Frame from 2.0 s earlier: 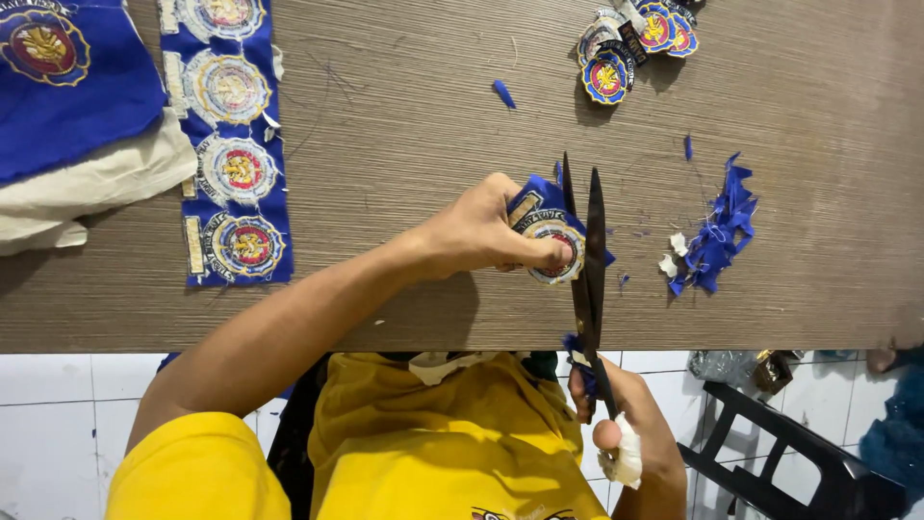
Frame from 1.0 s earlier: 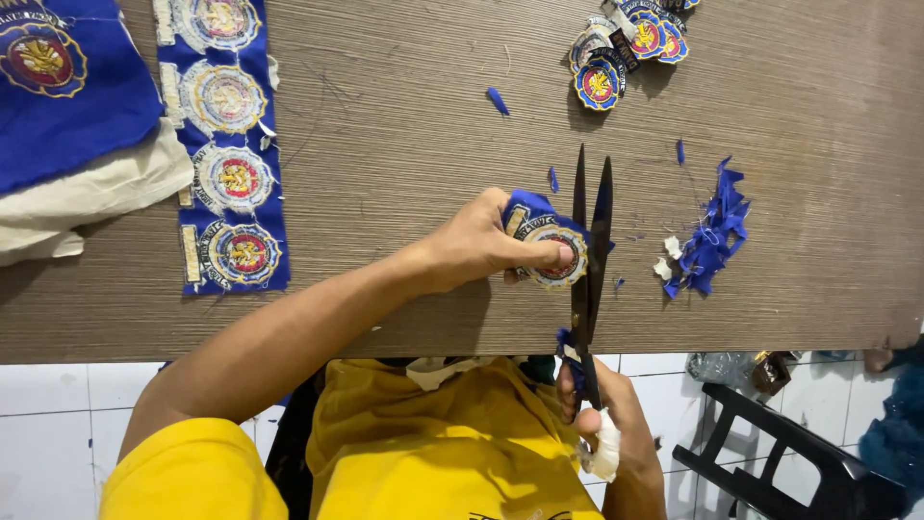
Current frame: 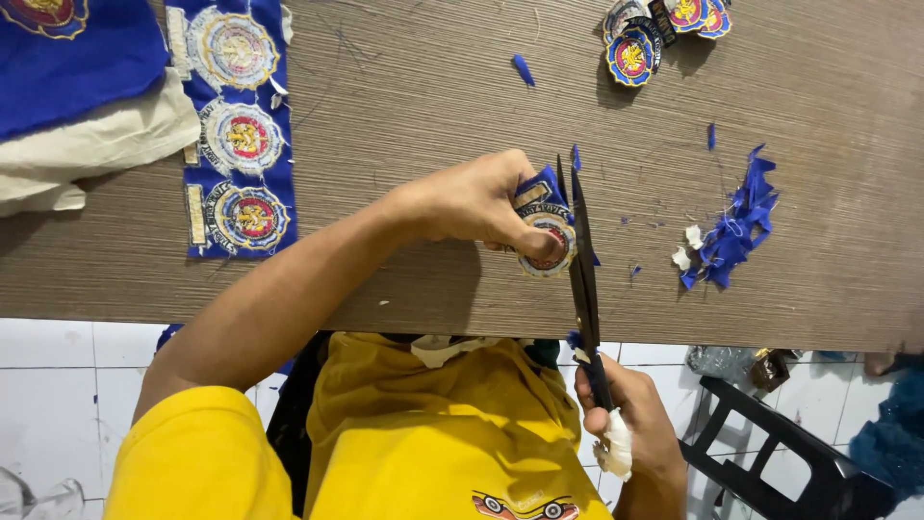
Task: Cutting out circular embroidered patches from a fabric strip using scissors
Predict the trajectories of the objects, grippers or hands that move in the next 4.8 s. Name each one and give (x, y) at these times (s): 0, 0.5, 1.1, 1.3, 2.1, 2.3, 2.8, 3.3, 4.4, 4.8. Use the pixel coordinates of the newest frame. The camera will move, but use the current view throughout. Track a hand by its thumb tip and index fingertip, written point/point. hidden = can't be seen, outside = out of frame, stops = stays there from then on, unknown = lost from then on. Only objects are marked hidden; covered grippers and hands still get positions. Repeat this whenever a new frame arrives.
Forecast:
large black scissors: (586, 309) (598, 300) (595, 300) (597, 298) (603, 300) (602, 299) (613, 287) (612, 303) (598, 293) (597, 285)
round embroidered patch with blue fabric edge: (544, 225) (563, 238) (560, 236) (564, 236) (570, 242) (569, 240) (575, 223) (576, 151) (601, 176) (593, 171)
left hand: (554, 249)/(534, 247) (588, 249)/(545, 255) (586, 246)/(536, 248) (591, 244)/(553, 247) (597, 250)/(579, 256) (597, 247)/(576, 254) (590, 249)/(585, 235) (582, 182)/(584, 147) (595, 198)/(582, 176) (592, 195)/(575, 174)
right hand: (595, 417)/(585, 398) (624, 430)/(575, 393) (622, 427)/(579, 389) (613, 422)/(576, 384) (620, 426)/(578, 391) (615, 420)/(577, 385) (607, 392)/(584, 374) (625, 410)/(580, 378) (595, 388)/(573, 375) (582, 345)/(575, 371)

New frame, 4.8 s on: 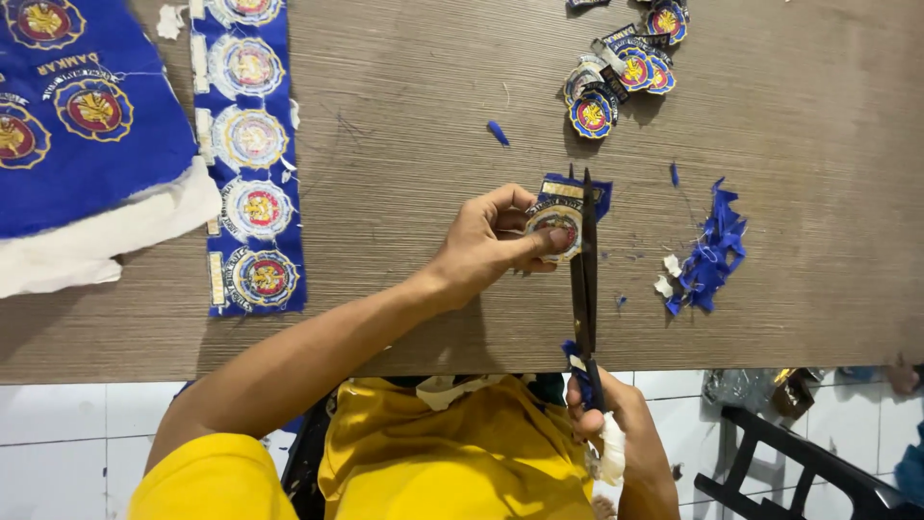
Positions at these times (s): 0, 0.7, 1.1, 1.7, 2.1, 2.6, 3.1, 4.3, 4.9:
round embroidered patch with blue fabric edge: (562, 220) (556, 237) (559, 227) (550, 243) (551, 243) (552, 242) (571, 265) (577, 290) (579, 285)
left hand: (562, 241)/(546, 223) (568, 256)/(568, 239) (561, 254)/(561, 215) (562, 255)/(551, 218) (565, 256)/(555, 242) (563, 254)/(563, 243) (563, 254)/(561, 253) (566, 265)/(567, 259) (568, 266)/(555, 266)
right hand: (577, 379)/(572, 405) (590, 406)/(573, 404) (589, 409)/(585, 412) (579, 402)/(578, 414) (591, 418)/(575, 410) (594, 425)/(577, 415) (594, 427)/(573, 414) (606, 449)/(559, 414) (603, 436)/(560, 411)

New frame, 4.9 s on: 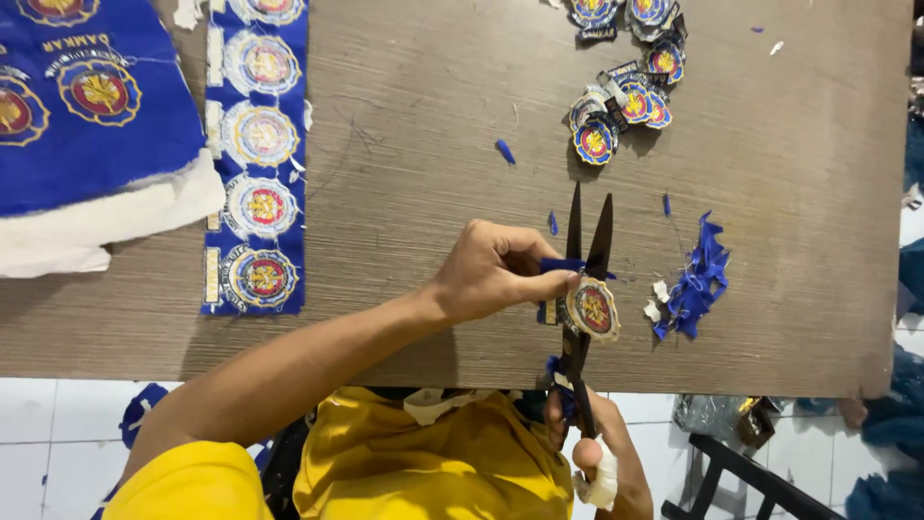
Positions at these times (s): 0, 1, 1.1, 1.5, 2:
right hand: (602, 452)/(553, 426) (592, 435)/(555, 422) stops

